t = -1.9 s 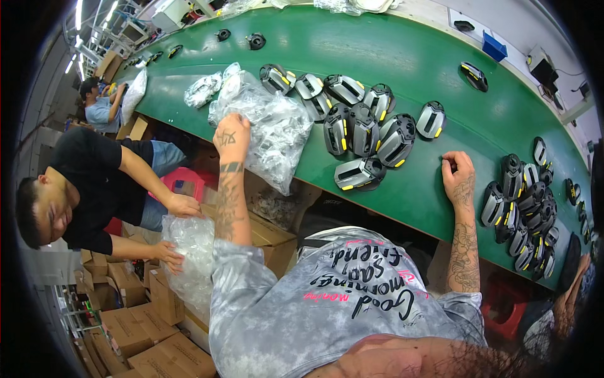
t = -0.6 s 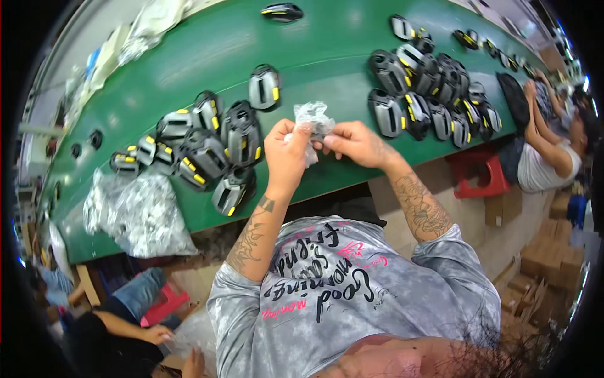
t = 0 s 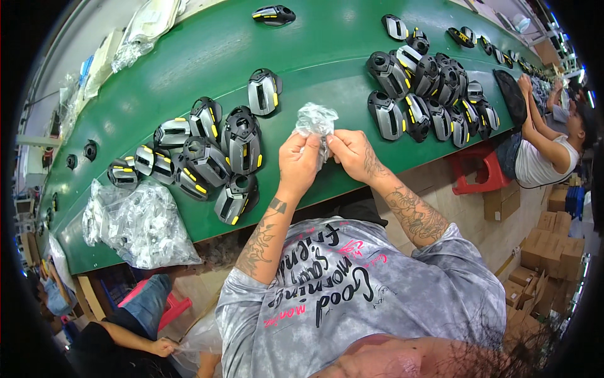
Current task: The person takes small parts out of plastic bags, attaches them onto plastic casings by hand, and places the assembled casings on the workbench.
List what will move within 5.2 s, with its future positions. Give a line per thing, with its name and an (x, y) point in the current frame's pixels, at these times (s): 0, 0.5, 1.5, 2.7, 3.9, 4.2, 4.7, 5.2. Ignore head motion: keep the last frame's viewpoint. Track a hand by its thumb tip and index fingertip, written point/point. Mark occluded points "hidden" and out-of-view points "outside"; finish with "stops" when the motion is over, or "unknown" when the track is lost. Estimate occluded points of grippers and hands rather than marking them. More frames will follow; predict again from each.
crumpled clear plastic bags: (316, 127) (313, 129) (322, 149) hidden hidden hidden (287, 28) (294, 233)
small black plastic insert: hidden hidden (337, 102) (328, 101) (318, 105) (309, 102) (306, 100) (363, 209)
grey and black plastic casing: (263, 92) (263, 92) (263, 92) (208, 90) hidden hidden hidden hidden
grey and black plastic casing: (394, 26) (394, 26) (394, 26) (394, 26) (394, 26) (361, 24) (343, 23) (366, 193)
left hand: (317, 135)/(321, 136) (312, 133)/(321, 134) (313, 144)/(318, 132) (215, 91)/(190, 106) (349, 37)/(333, 27) (362, 22)/(327, 13) (311, 4)/(309, 13) (262, 215)/(284, 174)
right hand: (327, 137)/(333, 150) (347, 123)/(342, 117) (350, 101)/(354, 101) (339, 104)/(333, 96) (319, 113)/(325, 109) (312, 113)/(312, 109) (308, 113)/(310, 108) (373, 205)/(371, 204)

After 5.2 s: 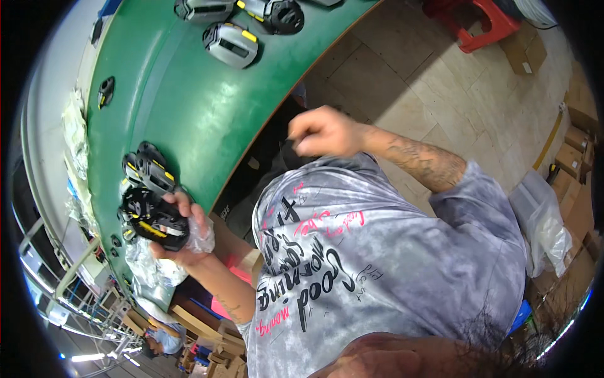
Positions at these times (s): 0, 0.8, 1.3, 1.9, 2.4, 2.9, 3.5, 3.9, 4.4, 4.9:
crumpled clear plastic bags: (199, 234) (202, 193) (206, 175) (195, 174) (208, 159) (203, 165) (210, 164) (212, 161) stops
small black plastic insert: (289, 151) hidden hidden hidden (251, 127) (192, 135) (193, 140) hidden hidden hidden
grey and black plastic casing: (154, 217) (180, 164) (179, 151) (165, 146) (192, 125) (184, 136) (187, 134) (193, 125) (201, 119) (209, 120)
left hand: (149, 250)/(167, 193) (196, 187)/(194, 151) (199, 185)/(220, 143) (182, 160)/(185, 136) (195, 144)/(196, 122) (195, 156)/(191, 132) (196, 148)/(195, 130) (195, 144)/(192, 130) (200, 139)/(192, 128) (215, 142)/(191, 130)
right hand: (298, 139)/(298, 137) (385, 127)/(383, 131) (521, 121)/(519, 126) (376, 97)/(381, 97) (248, 126)/(257, 109) (185, 129)/(194, 116) (193, 134)/(200, 119) (200, 135)/(178, 100) (215, 120)/(194, 93) (196, 111)/(194, 92)

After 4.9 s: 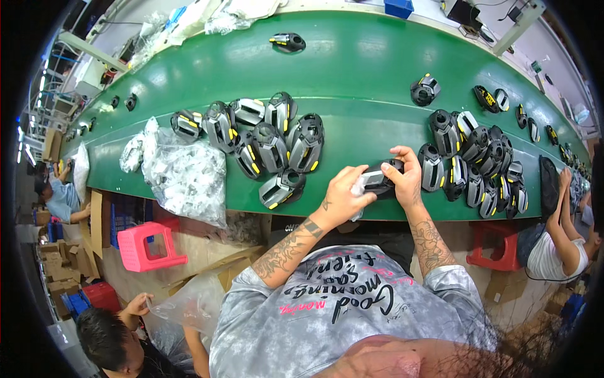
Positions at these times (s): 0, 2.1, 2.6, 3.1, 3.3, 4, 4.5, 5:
crumpled clear plastic bags: (358, 197) hidden (350, 194) (353, 193) (353, 193) (347, 194) (355, 199) (364, 158)
grey and black plastic casing: (379, 178) (302, 54) stops
small clear plastic bag: hidden (145, 151) (371, 169) (388, 163) (417, 157) (375, 160) (367, 198) hidden
small black plastic insert: hidden hidden hidden hidden hidden hidden (398, 144) (378, 166)
left hand: (370, 192)/(366, 167) (168, 156)/(160, 158) (364, 178)/(363, 175) (361, 166)/(361, 165) (364, 170)/(365, 166) (359, 170)/(363, 164) (360, 176)/(354, 181) (377, 79)/(345, 72)
right hand: (382, 165)/(389, 153) (361, 171)/(365, 169) (388, 157)/(386, 160) (415, 143)/(416, 138) (442, 141)/(442, 134) (384, 167)/(387, 153) (407, 145)/(413, 132) (375, 170)/(379, 161)

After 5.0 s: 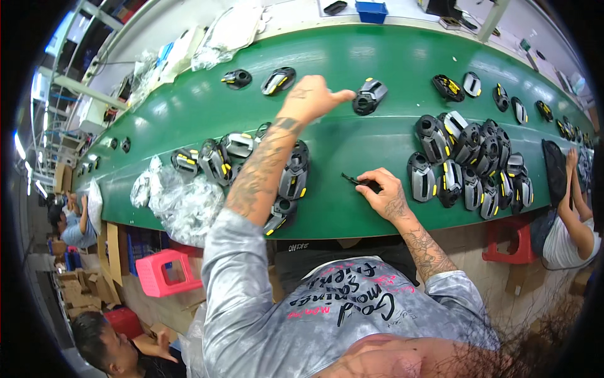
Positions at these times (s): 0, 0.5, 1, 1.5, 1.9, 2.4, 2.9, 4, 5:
crumpled clear plastic bags: (346, 177) (348, 136) (340, 232) (347, 210) (348, 207) (348, 208) (348, 208) (347, 190) hidden
grey and black plastic casing: (369, 96) (373, 101) (364, 167) (372, 178) (361, 172) (362, 171) (362, 172) (362, 155) (289, 113)
small black plastic insert: (362, 182) (371, 170) (395, 149) (376, 173) (357, 175) hidden hidden hidden hidden
left hand: (348, 95)/(318, 93) (374, 110)/(352, 97) (352, 205)/(339, 181) (363, 191)/(353, 165) (350, 188)/(352, 168) (351, 183)/(349, 171) (346, 179)/(346, 170) (351, 190)/(325, 160) (156, 209)/(155, 210)
right hand: (360, 187)/(363, 177) (366, 174)/(370, 167) (393, 157)/(399, 152) (381, 178)/(381, 178) (366, 172)/(371, 172) (362, 180)/(375, 163) (363, 178)/(374, 149) (360, 179)/(362, 176) (352, 158)/(350, 155)

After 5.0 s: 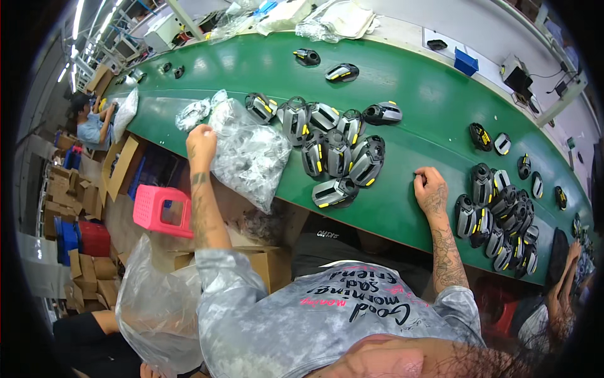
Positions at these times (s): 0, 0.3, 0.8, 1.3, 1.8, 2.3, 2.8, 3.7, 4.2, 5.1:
crumpled clear plastic bags: hidden hidden (377, 221) (401, 220) (388, 212) (383, 214) (370, 213) (380, 184) (384, 170) (385, 204)
grey and black plastic casing: (382, 113) (380, 112) (329, 75) stops
grey and black plastic casing: (480, 136) (480, 136) (480, 136) (480, 136) (480, 136) (480, 136) (480, 136) (468, 130) (415, 177) (414, 182)
small clear plastic bag: hidden hidden (394, 203) (412, 199) (401, 195) (403, 212) (406, 192) (448, 154) (401, 170) (402, 214)
small black plastic insert: hidden hidden hidden hidden (402, 194) (411, 202) (437, 184) (420, 191) (437, 192) (420, 162)
left hand: (206, 137)/(203, 137) (204, 134)/(206, 136) (391, 199)/(395, 189) (407, 208)/(427, 183) (390, 197)/(405, 175) (393, 204)/(408, 178) (380, 191)/(370, 194) (458, 145)/(459, 132) (421, 153)/(418, 158) (408, 195)/(397, 169)
right hand: (417, 175)/(416, 172) (393, 129)/(388, 119) (407, 200)/(411, 184) (422, 216)/(414, 205) (410, 204)/(409, 201) (401, 205)/(405, 198) (435, 187)/(429, 186) (416, 199)/(423, 189) (432, 193)/(434, 188) (420, 166)/(423, 154)

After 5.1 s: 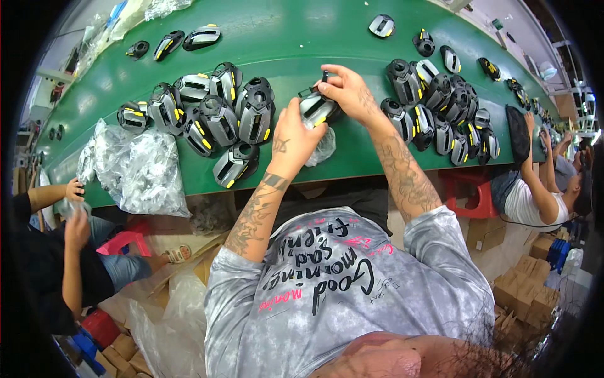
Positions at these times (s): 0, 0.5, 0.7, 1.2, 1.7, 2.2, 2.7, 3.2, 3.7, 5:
crumpled clear plastic bags: (297, 145) (307, 162) (306, 163) (309, 165) (306, 162) (315, 160) (335, 154) hidden hidden (311, 142)
grey and black plastic casing: (319, 108) (320, 111) (319, 110) (324, 108) (321, 109) (322, 119) (342, 108) (259, 41) stops
small clear plastic bag: (322, 146) (326, 154) (325, 154) (326, 153) (324, 149) (330, 153) (341, 145) (335, 137) hidden hidden
small black plastic insert: (319, 82) (323, 120) (322, 120) hidden hidden hidden hidden hidden hidden hidden
left hand: (319, 124)/(296, 101) (316, 132)/(316, 112) (314, 131)/(315, 114) (316, 126)/(314, 113) (310, 120)/(309, 112) (322, 133)/(314, 110) (338, 156)/(332, 137) (334, 154)/(330, 140) (110, 164)/(111, 178) (323, 116)/(318, 102)
right hand: (320, 87)/(319, 73) (331, 115)/(334, 113) (330, 114)/(338, 112) (320, 124)/(335, 93) (335, 117)/(340, 90) (338, 105)/(337, 92) (351, 118)/(360, 99) (310, 88)/(309, 78) (327, 106)/(324, 104) (332, 112)/(329, 114)

